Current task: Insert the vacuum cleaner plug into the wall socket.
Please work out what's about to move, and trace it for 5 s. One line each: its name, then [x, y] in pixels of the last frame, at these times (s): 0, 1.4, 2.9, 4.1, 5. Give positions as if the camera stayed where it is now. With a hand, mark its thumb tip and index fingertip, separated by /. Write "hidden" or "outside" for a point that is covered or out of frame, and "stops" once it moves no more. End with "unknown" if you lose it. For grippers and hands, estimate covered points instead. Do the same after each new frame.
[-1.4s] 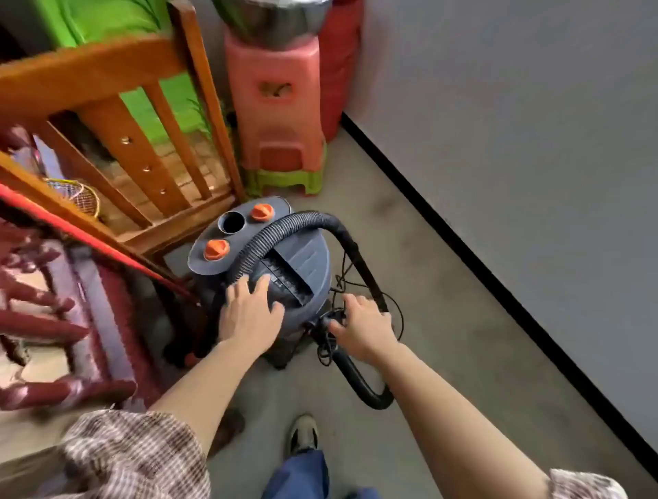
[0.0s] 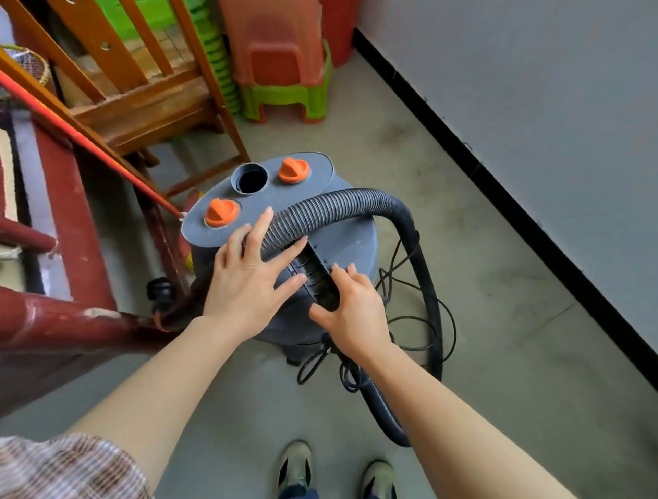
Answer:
black ribbed vacuum hose: [339, 204] [419, 316] [438, 334] [455, 404] [465, 399]
black power cord with plug: [350, 365] outside outside outside outside
left hand: [299, 275]/[299, 238] outside/[407, 464] outside/[405, 488] outside outside
right hand: [311, 304]/[326, 276] outside outside outside outside

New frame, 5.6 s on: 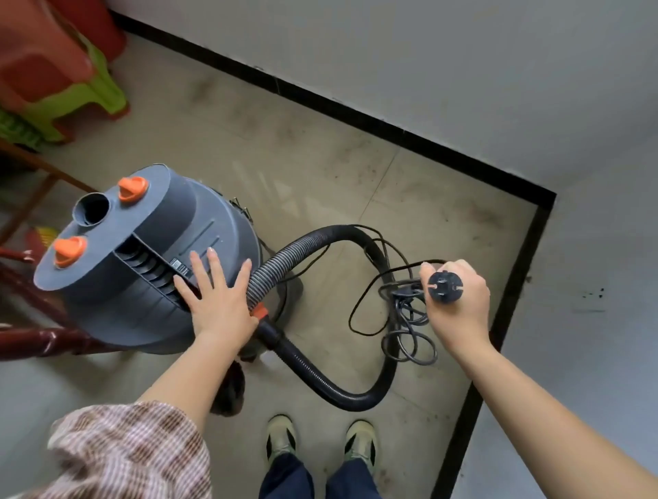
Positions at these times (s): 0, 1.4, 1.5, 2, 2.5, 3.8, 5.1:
black power cord with plug: [440, 287] [412, 137] [435, 116] [589, 78] [624, 32] [628, 238] [650, 242]
left hand: [263, 306]/[242, 250] [333, 236]/[326, 191] [377, 239]/[365, 194] [394, 236]/[389, 249] [369, 219]/[360, 199] [511, 261]/[500, 269] [513, 260]/[509, 266]
right hand: [427, 266]/[435, 294] [418, 153]/[413, 189] [430, 155]/[421, 186] [559, 127]/[529, 139] [589, 115]/[557, 124] [568, 285]/[563, 285] [590, 290]/[586, 285]

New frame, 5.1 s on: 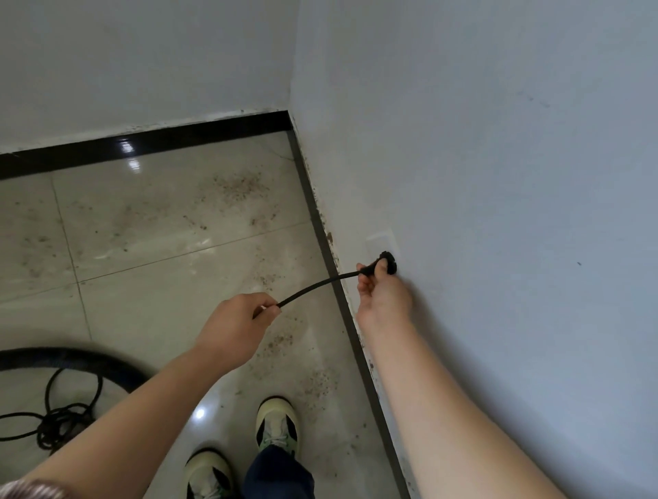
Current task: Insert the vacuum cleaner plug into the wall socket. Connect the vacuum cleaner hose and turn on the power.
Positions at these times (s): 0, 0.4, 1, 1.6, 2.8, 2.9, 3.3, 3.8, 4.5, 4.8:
black ribbed vacuum hose: [67, 358] [67, 358] [67, 358] hidden hidden hidden hidden outside outside outside
black power cord with plug: [382, 264] [393, 255] [374, 277] [369, 271] stops
left hand: [274, 303]/[278, 308] [235, 326]/[238, 302] outside unknown
right hand: [379, 261]/[371, 267] [293, 295]/[289, 301] outside unknown

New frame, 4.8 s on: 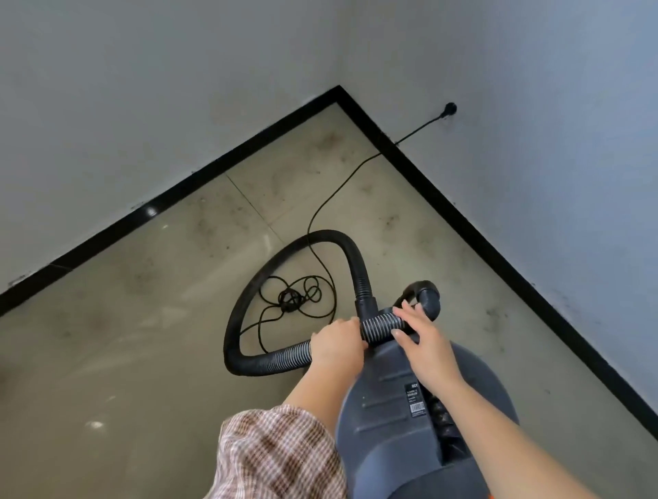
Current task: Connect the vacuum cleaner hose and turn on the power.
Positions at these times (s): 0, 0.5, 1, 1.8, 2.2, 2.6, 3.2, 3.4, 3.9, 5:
black ribbed vacuum hose: [298, 355] [394, 322] [385, 306] [41, 261] outside [44, 286] [238, 395] [227, 356] [138, 230] [215, 245]
black power cord with plug: [447, 111] [447, 111] [447, 111] [447, 111] [447, 111] [447, 111] [447, 111] [447, 111] [447, 111] [265, 280]
left hand: [363, 337]/[355, 326] [372, 347]/[374, 330] [359, 347]/[375, 326] outside unknown
right hand: [395, 330]/[390, 305] [412, 304]/[429, 313] [397, 277]/[410, 280] outside/[28, 185] unknown

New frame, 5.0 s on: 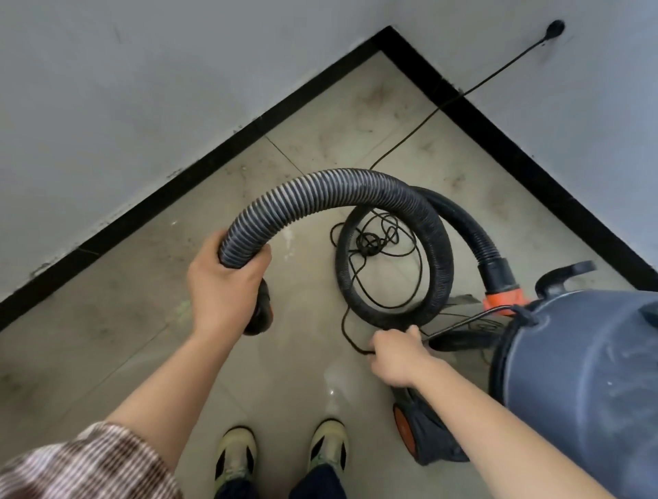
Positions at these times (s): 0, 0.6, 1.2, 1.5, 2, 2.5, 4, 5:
grey canister vacuum cleaner: [586, 386] [586, 386] [586, 386] [586, 386] [586, 386] [586, 386] [586, 386] outside
black ribbed vacuum hose: [339, 187] [506, 23] outside [469, 137] [466, 0] [400, 217] [114, 287] [532, 353]
black power cord with plug: [375, 242] [351, 306] [320, 344] [351, 315] [336, 313] [360, 327] [385, 305] [553, 31]
left hand: [266, 244]/[249, 233] [375, 123]/[349, 102] [426, 130]/[401, 115] [383, 232]/[365, 228] [375, 141]/[357, 147] [373, 273]/[363, 289] outside [459, 316]/[495, 287]
right hand: [376, 350]/[376, 355] [339, 410]/[324, 409] [347, 411]/[326, 392] [343, 391]/[318, 375] [336, 402]/[319, 377] [381, 365]/[363, 340] [441, 403]/[440, 367] outside

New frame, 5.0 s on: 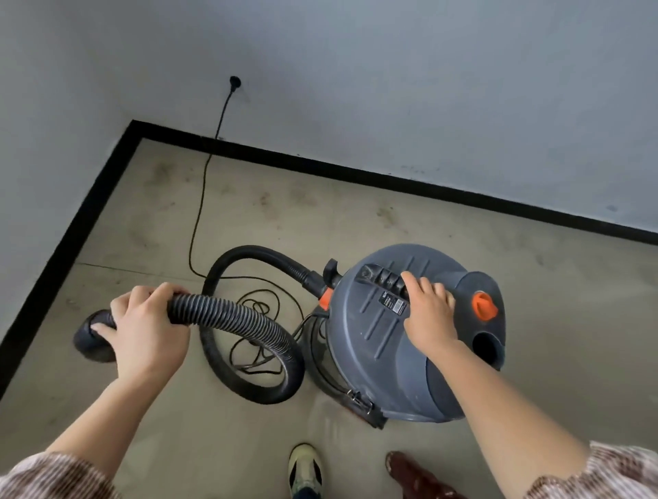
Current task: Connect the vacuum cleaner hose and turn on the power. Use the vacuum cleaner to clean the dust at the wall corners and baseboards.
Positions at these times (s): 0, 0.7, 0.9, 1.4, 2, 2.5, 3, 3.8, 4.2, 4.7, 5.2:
grey canister vacuum cleaner: [411, 329] [465, 367] [465, 367] [465, 367] [465, 367] [465, 367] hidden hidden hidden hidden hidden
black ribbed vacuum hose: [242, 319] [331, 327] [339, 326] [348, 334] [289, 346] [51, 450] outside outside outside outside outside
left hand: [179, 332]/[188, 303] [281, 324]/[293, 302] [289, 320]/[303, 298] [302, 326]/[312, 304] [261, 354]/[258, 321] outside/[31, 469] outside outside outside outside outside
right hand: [410, 312]/[405, 270] [540, 340]/[549, 338] [550, 375]/[547, 377] [529, 425]/[530, 420] [308, 378]/[310, 320] [97, 483]/[90, 459] outside outside outside outside outside

